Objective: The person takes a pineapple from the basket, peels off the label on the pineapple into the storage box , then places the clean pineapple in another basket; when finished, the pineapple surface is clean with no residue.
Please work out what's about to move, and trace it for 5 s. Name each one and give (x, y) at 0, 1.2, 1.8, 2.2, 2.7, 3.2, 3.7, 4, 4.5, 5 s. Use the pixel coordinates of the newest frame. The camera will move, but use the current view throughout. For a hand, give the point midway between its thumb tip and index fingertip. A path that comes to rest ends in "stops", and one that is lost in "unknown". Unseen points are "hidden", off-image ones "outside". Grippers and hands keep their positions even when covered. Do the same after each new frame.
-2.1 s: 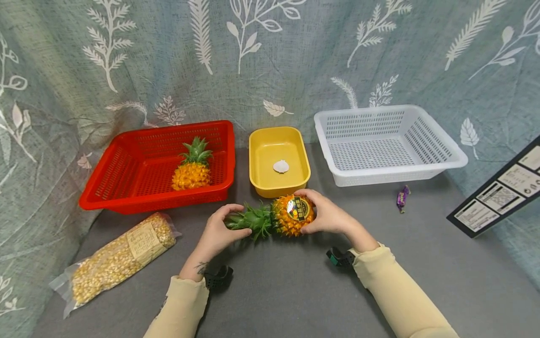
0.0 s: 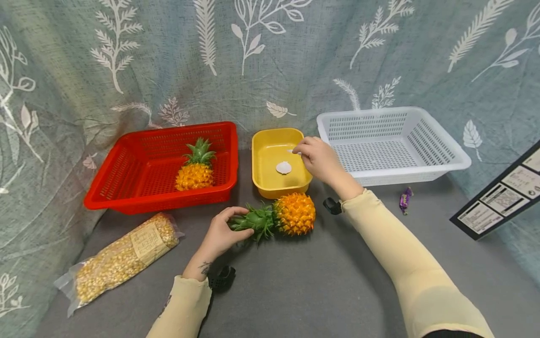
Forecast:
pineapple with green crown: (288, 215) (288, 216) (288, 216) (288, 217) (297, 215) (302, 212) (289, 246) (276, 253) (274, 245) (260, 245)
round sticker label: (292, 151) (286, 185) stops
left hand: (242, 220) (242, 220) (242, 221) (241, 218) (285, 207) (295, 212) (286, 245) (273, 256) (265, 236) (251, 243)
right hand: (286, 153) (338, 166) (345, 175) stops

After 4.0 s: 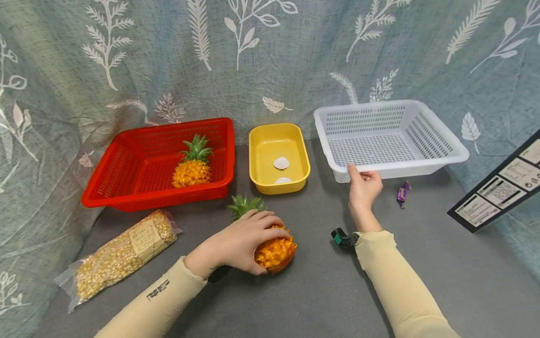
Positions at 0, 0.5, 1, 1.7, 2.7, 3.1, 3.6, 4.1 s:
pineapple with green crown: (273, 248) (271, 240) (257, 241) (250, 241) (196, 198) (153, 140) (140, 148) (154, 176)
left hand: (271, 251) (262, 231) (248, 238) (243, 244) (181, 205) (139, 146) (133, 145) (135, 143)

